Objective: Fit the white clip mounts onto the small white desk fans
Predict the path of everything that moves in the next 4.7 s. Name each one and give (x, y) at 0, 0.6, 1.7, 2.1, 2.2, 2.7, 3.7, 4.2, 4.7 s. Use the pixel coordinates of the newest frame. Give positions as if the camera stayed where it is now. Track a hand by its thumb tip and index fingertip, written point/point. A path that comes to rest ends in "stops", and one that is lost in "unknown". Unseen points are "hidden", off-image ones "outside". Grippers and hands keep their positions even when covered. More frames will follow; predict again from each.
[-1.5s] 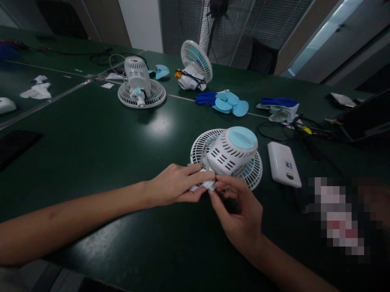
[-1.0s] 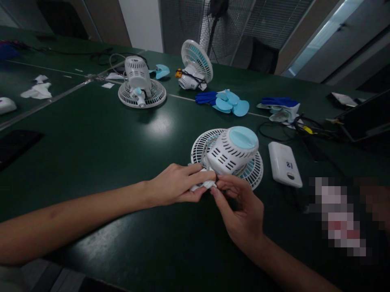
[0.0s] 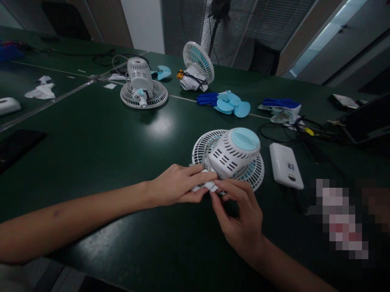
right hand: (219, 193)/(216, 183) (218, 193)/(216, 185) (257, 222)/(259, 208) unknown

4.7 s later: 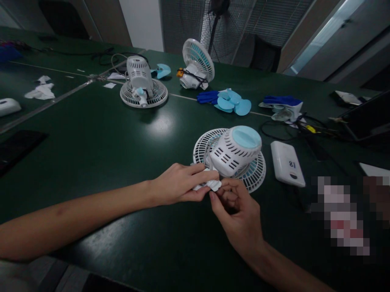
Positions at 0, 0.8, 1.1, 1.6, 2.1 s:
right hand: (213, 194)/(217, 188) (216, 192)/(219, 187) (216, 191)/(217, 193) (217, 188)/(217, 201) (216, 194)/(220, 184)

